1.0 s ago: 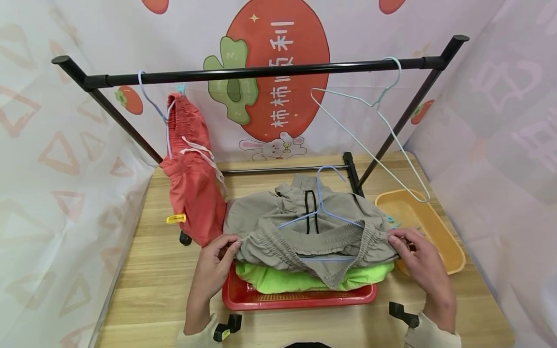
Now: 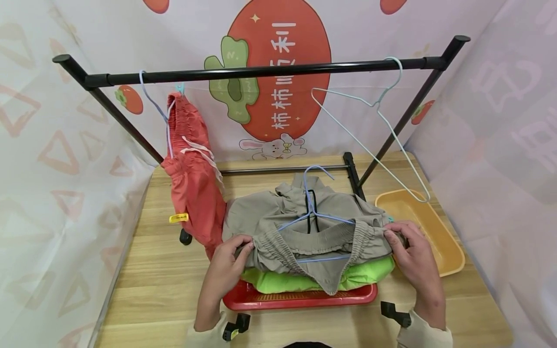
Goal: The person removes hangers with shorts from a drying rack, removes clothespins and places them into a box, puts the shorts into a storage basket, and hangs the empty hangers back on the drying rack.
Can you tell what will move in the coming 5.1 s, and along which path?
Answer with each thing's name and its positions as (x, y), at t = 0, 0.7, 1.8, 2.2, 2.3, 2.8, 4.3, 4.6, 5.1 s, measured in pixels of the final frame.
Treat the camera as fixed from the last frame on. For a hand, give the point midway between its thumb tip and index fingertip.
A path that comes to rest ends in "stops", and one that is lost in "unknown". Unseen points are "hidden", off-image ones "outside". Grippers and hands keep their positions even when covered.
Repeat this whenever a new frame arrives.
gray shorts: (315, 244) (314, 244) (313, 245) (314, 244) (314, 244) (316, 243) (312, 243) (309, 244) (304, 247)
blue wire hanger: (312, 224) (310, 225) (310, 228) (309, 228) (308, 228) (305, 228) (296, 215) (297, 215) (307, 216)
right hand: (387, 234) (381, 231) (378, 230) (382, 229) (385, 229) (397, 229) (387, 233) (373, 237) (346, 248)

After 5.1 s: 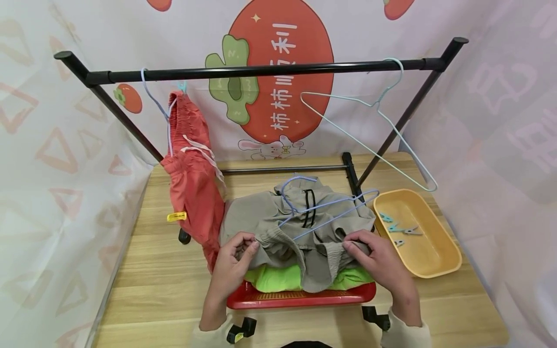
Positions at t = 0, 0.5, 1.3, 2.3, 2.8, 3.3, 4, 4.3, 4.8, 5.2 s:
gray shorts: (305, 246) (302, 246) (298, 246) (299, 248) (301, 250) (302, 250) (298, 250) (294, 251) stops
blue wire hanger: (307, 215) (317, 217) (323, 218) (335, 211) (346, 210) (348, 210) (335, 200) (327, 196) (312, 190) (320, 187)
left hand: (258, 245) (267, 250) (269, 254) (270, 263) (271, 269) (277, 272) (275, 276) (274, 279) (279, 279) (279, 281)
right hand: (346, 247) (324, 250) (303, 236) (325, 218) (339, 215) (345, 211) (307, 228) (298, 230) (290, 232) (295, 235)

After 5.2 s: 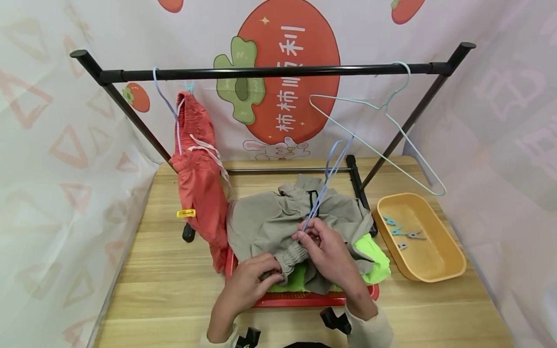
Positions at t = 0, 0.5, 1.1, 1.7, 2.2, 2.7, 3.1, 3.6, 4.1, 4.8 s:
blue wire hanger: (325, 188) (322, 189) (316, 178) (333, 154) (334, 146) (342, 143) (345, 143) (346, 142) (345, 138) (346, 130)
red shorts with white drawstring: (200, 176) (200, 176) (200, 176) (200, 176) (200, 176) (200, 176) (200, 177) (202, 176) (206, 175) (213, 179)
blue wire hanger: (177, 120) (177, 120) (177, 120) (177, 120) (177, 120) (177, 120) (177, 119) (180, 119) (184, 119) (200, 117)
teal clothespin: (190, 87) (190, 87) (190, 87) (190, 87) (190, 87) (190, 87) (187, 86) (189, 85) (197, 85) (241, 92)
yellow clothespin: (186, 213) (186, 213) (186, 213) (186, 213) (186, 213) (186, 213) (192, 211) (190, 211) (191, 211) (158, 210)
left hand: (283, 281) (278, 289) (278, 287) (253, 259) (202, 238) (191, 225) (195, 221) (199, 220) (202, 221) (168, 221)
right hand: (299, 235) (313, 220) (328, 211) (343, 188) (347, 183) (354, 175) (357, 172) (360, 179) (379, 189) (421, 194)

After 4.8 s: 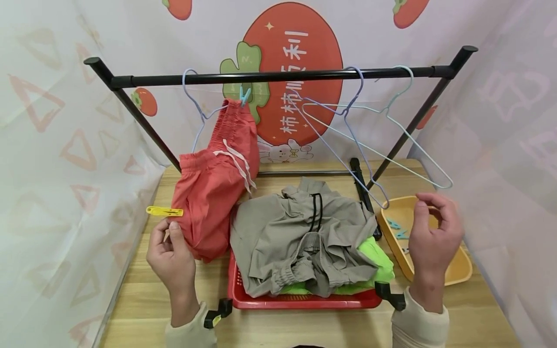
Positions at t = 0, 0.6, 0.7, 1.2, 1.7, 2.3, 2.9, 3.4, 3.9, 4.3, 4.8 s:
red shorts with white drawstring: (218, 181) (220, 180) (220, 180) (215, 178) (214, 177) (230, 199) (251, 212) (276, 226) (291, 236) (295, 238) (295, 238)
blue wire hanger: (205, 121) (213, 122) (213, 123) (207, 117) (205, 115) (241, 146) (269, 169) (287, 188) (306, 203) (315, 202) (318, 204)
teal clothespin: (245, 96) (257, 95) (257, 95) (251, 90) (256, 83) (306, 122) (346, 164) (379, 198) (389, 230) (392, 235) (390, 235)
yellow clothespin: (164, 211) (166, 213) (165, 213) (159, 216) (149, 221) (151, 227) (163, 224) (176, 223) (193, 217) (207, 214) (214, 215)
left hand: (174, 222) (173, 223) (172, 223) (167, 225) (161, 230) (160, 238) (169, 236) (179, 233) (194, 229) (206, 226) (214, 226)
right hand: (423, 197) (396, 218) (391, 219) (380, 222) (379, 222) (374, 222) (376, 214) (387, 209) (397, 220) (400, 227) (400, 233)

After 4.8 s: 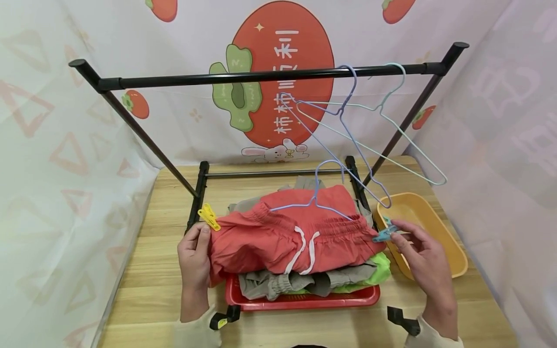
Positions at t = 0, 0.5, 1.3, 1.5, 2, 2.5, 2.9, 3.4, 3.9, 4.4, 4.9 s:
teal clothespin: (386, 234) (387, 237) (388, 237) (390, 235) (390, 235) (393, 232) (413, 227) (417, 228) (415, 236) hidden hidden
yellow clothespin: (209, 217) (219, 219) (222, 221) (224, 223) stops
left hand: (209, 229) (219, 229) (221, 231) (222, 232) stops
right hand: (396, 230) (396, 234) (400, 238) (402, 236) (404, 234) (411, 231) (428, 230) (426, 230) (424, 232) (402, 232) (365, 227)

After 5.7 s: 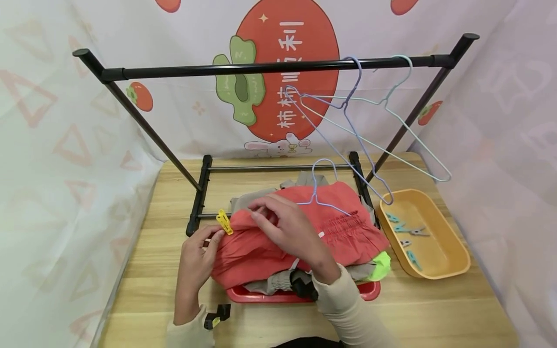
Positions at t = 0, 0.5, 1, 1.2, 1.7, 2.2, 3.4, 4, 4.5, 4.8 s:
yellow clothespin: (225, 222) (225, 222) (225, 223) (224, 223) (222, 222) (221, 222) (224, 224) (226, 215) (238, 213) (260, 213)
right hand: (249, 215) (226, 208) (220, 217) (219, 221) (217, 222) (217, 224) (220, 224) (225, 216) (237, 219) (259, 218)

